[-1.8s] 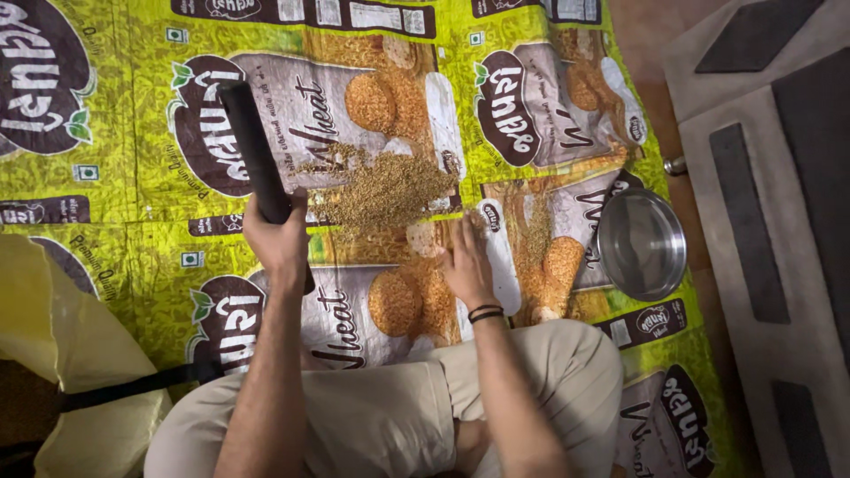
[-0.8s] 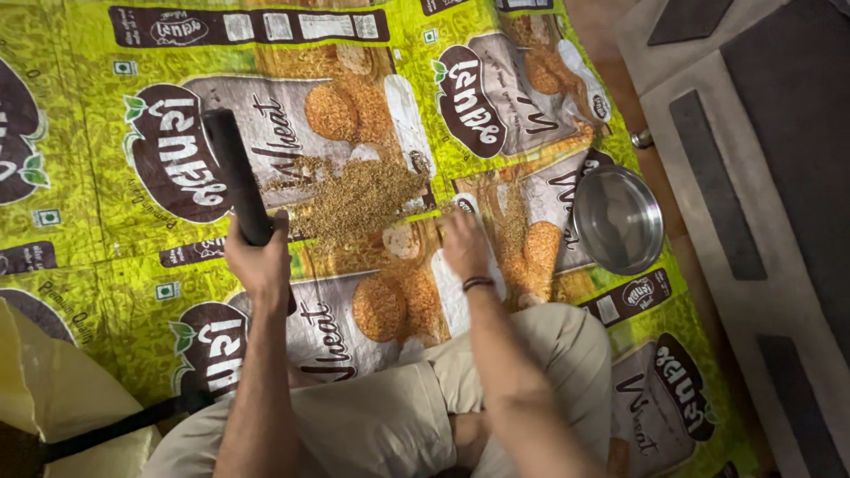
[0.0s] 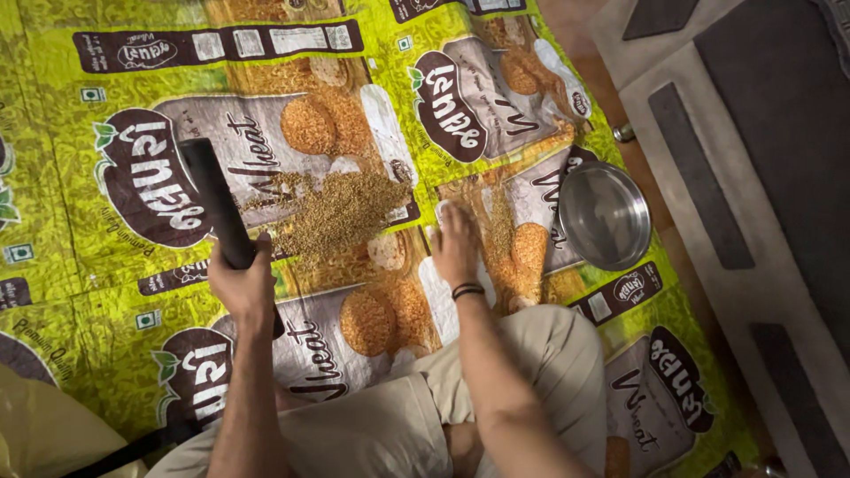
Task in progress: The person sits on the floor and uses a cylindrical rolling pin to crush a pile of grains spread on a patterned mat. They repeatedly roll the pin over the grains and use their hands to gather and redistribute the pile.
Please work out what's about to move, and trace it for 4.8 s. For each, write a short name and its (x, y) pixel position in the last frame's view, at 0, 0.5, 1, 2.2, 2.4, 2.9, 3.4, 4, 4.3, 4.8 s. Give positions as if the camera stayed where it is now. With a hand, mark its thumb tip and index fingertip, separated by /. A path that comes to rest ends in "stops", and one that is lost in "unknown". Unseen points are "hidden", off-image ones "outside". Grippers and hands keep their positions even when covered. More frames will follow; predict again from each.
dark cylindrical rolling pin: (235, 239) (241, 239) (242, 234) (253, 236) (253, 241) (256, 247) (249, 249) (239, 250) (248, 249) (259, 247)
left hand: (266, 236)/(251, 251) (272, 234)/(257, 245) (274, 233)/(259, 245) (280, 232)/(264, 240) (278, 236)/(260, 242) (279, 244)/(257, 243) (274, 244)/(253, 246) (264, 251)/(237, 246) (270, 251)/(244, 247) (276, 254)/(254, 249)
right hand: (433, 228)/(448, 201) (402, 256)/(404, 225) (415, 235)/(419, 203) (471, 213)/(469, 207) (458, 257)/(450, 229) (462, 282)/(461, 258) (477, 232)/(476, 232) (368, 294)/(354, 257) (366, 275)/(335, 243) (363, 290)/(355, 252)

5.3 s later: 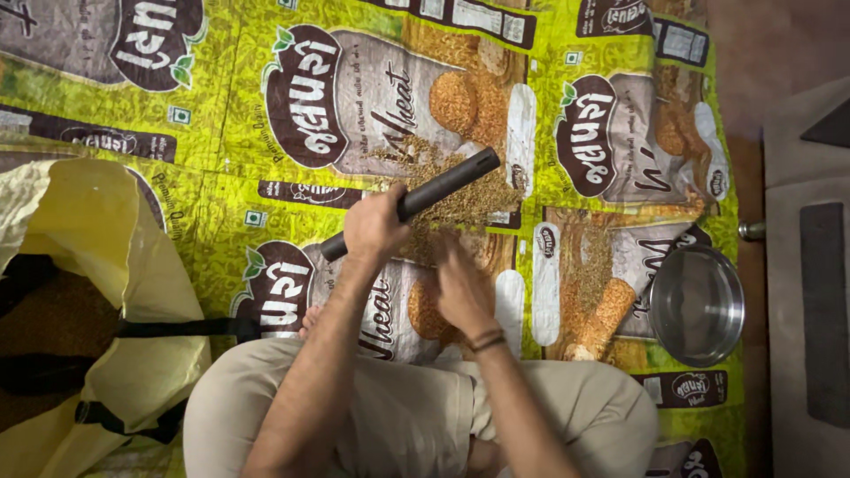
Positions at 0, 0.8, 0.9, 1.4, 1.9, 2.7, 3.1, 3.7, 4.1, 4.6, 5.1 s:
dark cylindrical rolling pin: (410, 203) (423, 226) (433, 234) (438, 274) (436, 295) (430, 312) (434, 299) (439, 284) (430, 279) (427, 271) (426, 282)
left hand: (402, 215)/(404, 196) (409, 234)/(416, 222) (420, 240)/(429, 229) (422, 276)/(427, 268) (419, 288)/(419, 287) (377, 305)/(355, 263) (385, 268)/(357, 238) (383, 224)/(353, 207) (378, 224)/(349, 201) (367, 208)/(347, 200) (373, 240)/(345, 217)
right hand: (430, 275)/(442, 239) (509, 269)/(505, 261) (524, 246)/(525, 237) (509, 253)/(506, 260) (495, 272)/(498, 279) (494, 273)/(498, 284) (502, 260)/(505, 274) (503, 228)/(502, 243) (481, 234)/(483, 240) (481, 213)/(484, 224) (478, 247)/(483, 263)

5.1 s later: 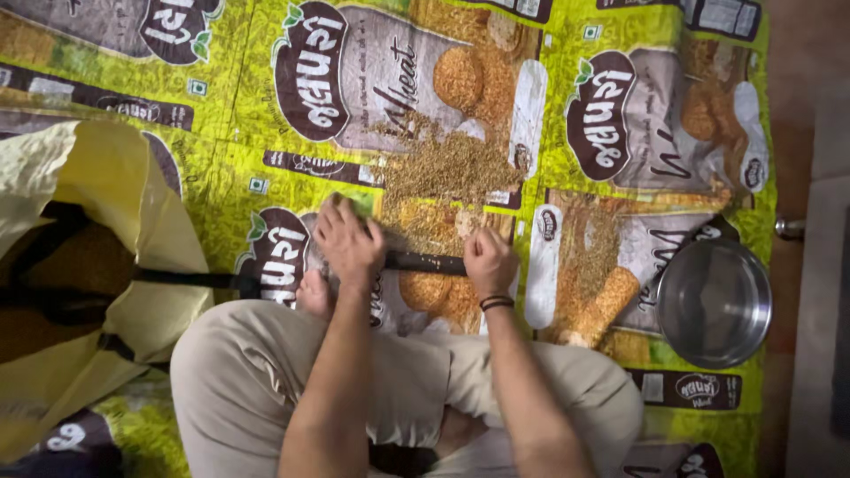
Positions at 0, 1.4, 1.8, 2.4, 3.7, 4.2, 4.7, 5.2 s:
dark cylindrical rolling pin: (420, 263) (429, 251) (439, 218) (441, 236) (445, 208) (444, 224) (443, 196) (448, 222)
left hand: (370, 219)/(344, 195) (385, 208)/(372, 176) (393, 163)/(373, 136) (400, 196)/(374, 164) (400, 145)/(388, 122) (399, 191)/(384, 154) (415, 132)/(396, 106) (405, 180)/(391, 152)
right hand: (476, 232)/(480, 248) (488, 216)/(489, 237) (489, 166)/(486, 180) (490, 208)/(493, 222) (495, 150)/(492, 150) (499, 202)/(501, 217) (491, 133)/(493, 144) (497, 200)/(498, 214)

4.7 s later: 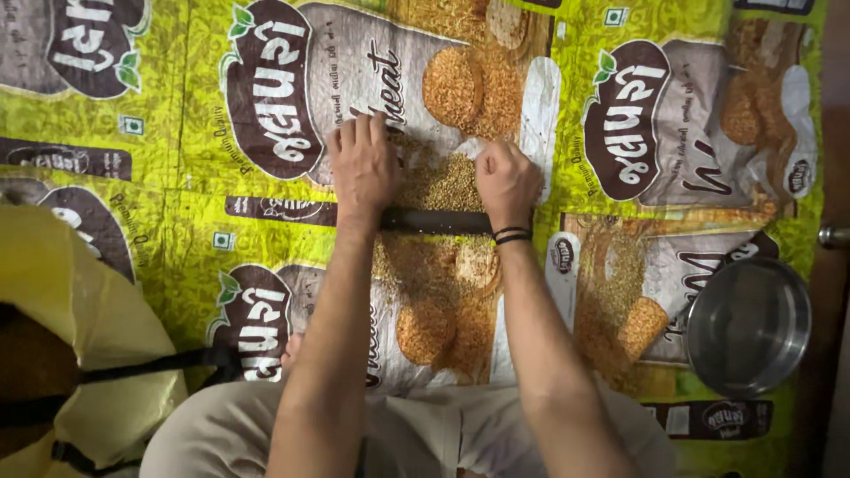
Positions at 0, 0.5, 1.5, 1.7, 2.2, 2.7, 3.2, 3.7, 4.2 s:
dark cylindrical rolling pin: (437, 222) (443, 248) (446, 222) (442, 218) (448, 231) (445, 231) (451, 222) (448, 209) (446, 220)
left hand: (401, 148)/(376, 116) (392, 205)/(373, 173) (402, 155)/(372, 126) (405, 142)/(378, 107) (410, 184)/(374, 148) (406, 174)/(375, 138) (411, 173)/(386, 137) (386, 154)/(392, 133) (413, 237)/(389, 177)
right hand: (490, 145)/(494, 158) (498, 218)/(500, 235) (502, 176)/(502, 189) (489, 154)/(483, 140) (488, 202)/(494, 215) (479, 197)/(482, 214) (485, 185)/(487, 206) (485, 167)/(490, 182) (470, 236)/(503, 193)

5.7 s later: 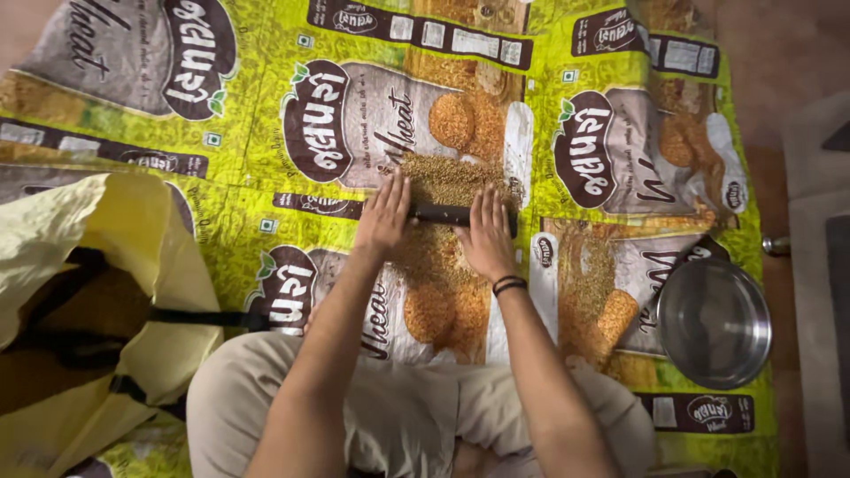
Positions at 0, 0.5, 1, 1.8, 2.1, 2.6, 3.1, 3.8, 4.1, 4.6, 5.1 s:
dark cylindrical rolling pin: (442, 214) (442, 203) (438, 203) (439, 204) (443, 212) (439, 198) (444, 198) (437, 212) (436, 229) (436, 250) (438, 230)
left hand: (418, 216)/(403, 175) (428, 186)/(406, 148) (420, 176)/(403, 140) (417, 160)/(392, 122) (419, 185)/(393, 150) (419, 142)/(392, 111) (420, 161)/(397, 131) (416, 191)/(393, 157) (411, 219)/(383, 182) (406, 252)/(385, 219) (410, 205)/(400, 160)
right hand: (457, 229)/(480, 192) (461, 171)/(486, 141) (451, 168)/(473, 136) (468, 163)/(477, 135) (462, 191)/(474, 162) (467, 148)/(475, 120) (473, 174)/(476, 146) (457, 193)/(476, 165) (471, 216)/(481, 191) (478, 257)/(481, 248) (473, 202)/(466, 192)

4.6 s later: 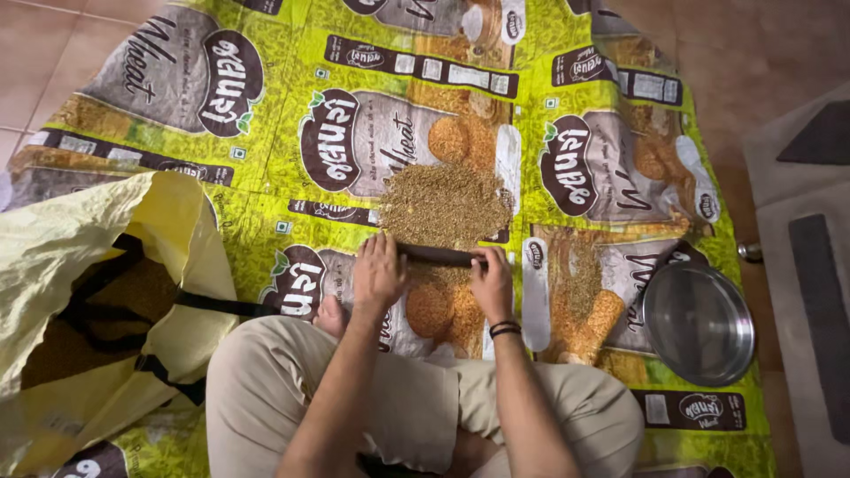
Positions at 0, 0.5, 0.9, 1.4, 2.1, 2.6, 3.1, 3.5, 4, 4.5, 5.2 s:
dark cylindrical rolling pin: (434, 255) (436, 236) (439, 235) (440, 235) (439, 231) (437, 234) (437, 214) (440, 226) (436, 235) (434, 261) (441, 215)
left hand: (407, 257)/(387, 227) (410, 215)/(401, 175) (417, 203)/(410, 171) (419, 197)/(420, 168) (428, 198)/(416, 167) (430, 218)/(415, 182) (426, 177)/(421, 150) (434, 221)/(429, 190) (417, 246)/(413, 224) (400, 274)/(395, 243) (388, 210)/(404, 199)
right hand: (473, 260)/(475, 252) (468, 212)/(461, 203) (464, 210)/(460, 217) (464, 199)/(462, 203) (463, 208)/(462, 212) (457, 220)/(457, 221) (454, 181)/(452, 182) (453, 220)/(452, 223) (476, 255)/(470, 232) (471, 274)/(474, 253) (476, 230)/(480, 212)

